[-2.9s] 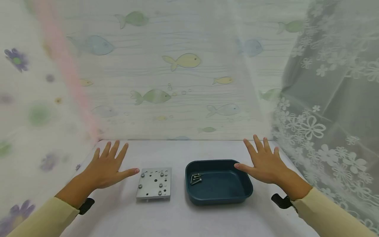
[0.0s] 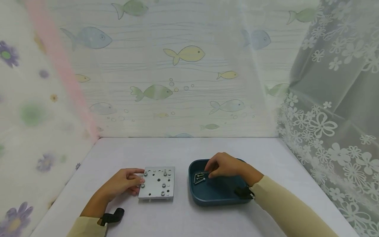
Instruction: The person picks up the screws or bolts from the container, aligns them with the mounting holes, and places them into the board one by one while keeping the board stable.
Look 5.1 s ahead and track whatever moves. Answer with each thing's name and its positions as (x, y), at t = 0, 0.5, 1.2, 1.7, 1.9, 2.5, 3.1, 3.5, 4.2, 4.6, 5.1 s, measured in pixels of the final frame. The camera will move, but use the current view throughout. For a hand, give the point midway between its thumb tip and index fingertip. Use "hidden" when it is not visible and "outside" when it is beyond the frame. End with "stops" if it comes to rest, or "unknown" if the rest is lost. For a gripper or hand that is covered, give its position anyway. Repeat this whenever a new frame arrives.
long silver bolt: (200, 181) (200, 181) (200, 181) (201, 180) (203, 177) (204, 168) (197, 160) (185, 162) (172, 165) (168, 169) (163, 173)
right hand: (205, 174) (203, 178) (203, 180) (205, 177) (206, 175) (207, 167) (200, 159) (190, 161) (175, 162) (170, 166) (164, 170)

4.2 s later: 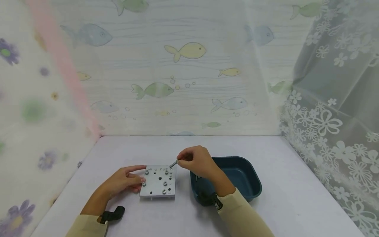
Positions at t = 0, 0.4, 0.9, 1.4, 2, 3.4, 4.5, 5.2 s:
long silver bolt: (174, 164) (169, 167) (164, 172) (161, 175) (161, 176) hidden (160, 178) (160, 178)
right hand: (177, 161) (171, 164) (165, 169) (161, 171) (160, 172) (158, 177) (163, 169) (184, 165)

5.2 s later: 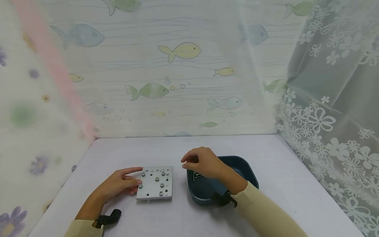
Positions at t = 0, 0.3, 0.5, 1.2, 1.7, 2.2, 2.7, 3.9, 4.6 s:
short silver screw: (199, 176) (199, 176) (199, 176) (199, 176) (198, 175) (198, 177) (197, 171) (194, 165) (185, 173)
right hand: (181, 165) (188, 166) (193, 169) (197, 175) (196, 176) (197, 177) (196, 171) (191, 164) (184, 173)

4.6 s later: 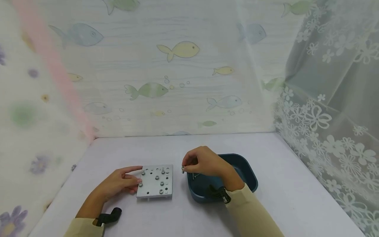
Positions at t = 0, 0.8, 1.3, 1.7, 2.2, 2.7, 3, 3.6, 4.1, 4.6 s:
short silver screw: (183, 170) (175, 178) (170, 183) (167, 186) stops
right hand: (182, 170) (174, 177) (168, 182) (166, 184) (165, 185) (165, 187) (165, 187) (165, 188) (165, 188) (166, 183)

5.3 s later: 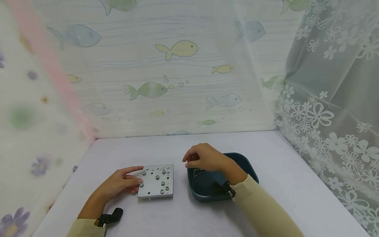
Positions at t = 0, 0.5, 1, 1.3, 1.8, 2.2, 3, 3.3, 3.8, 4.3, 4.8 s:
short silver screw: (202, 170) (202, 170) (202, 170) (202, 170) (201, 171) (201, 171) (197, 166) (193, 162) (186, 162) (173, 168) (162, 177)
right hand: (183, 164) (193, 165) (199, 169) (199, 170) (200, 173) (200, 173) (195, 166) (192, 162) (184, 160) (172, 167) (161, 175)

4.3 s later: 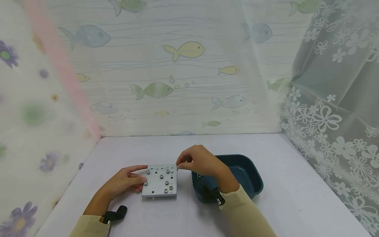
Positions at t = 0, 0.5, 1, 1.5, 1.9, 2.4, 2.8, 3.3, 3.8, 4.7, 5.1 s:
short silver screw: (178, 168) (167, 176) (158, 184) (154, 189) stops
right hand: (176, 167) (165, 175) (156, 182) (151, 188) (151, 189) (150, 191) (150, 192) (152, 193) (151, 188) (181, 170) (193, 168)

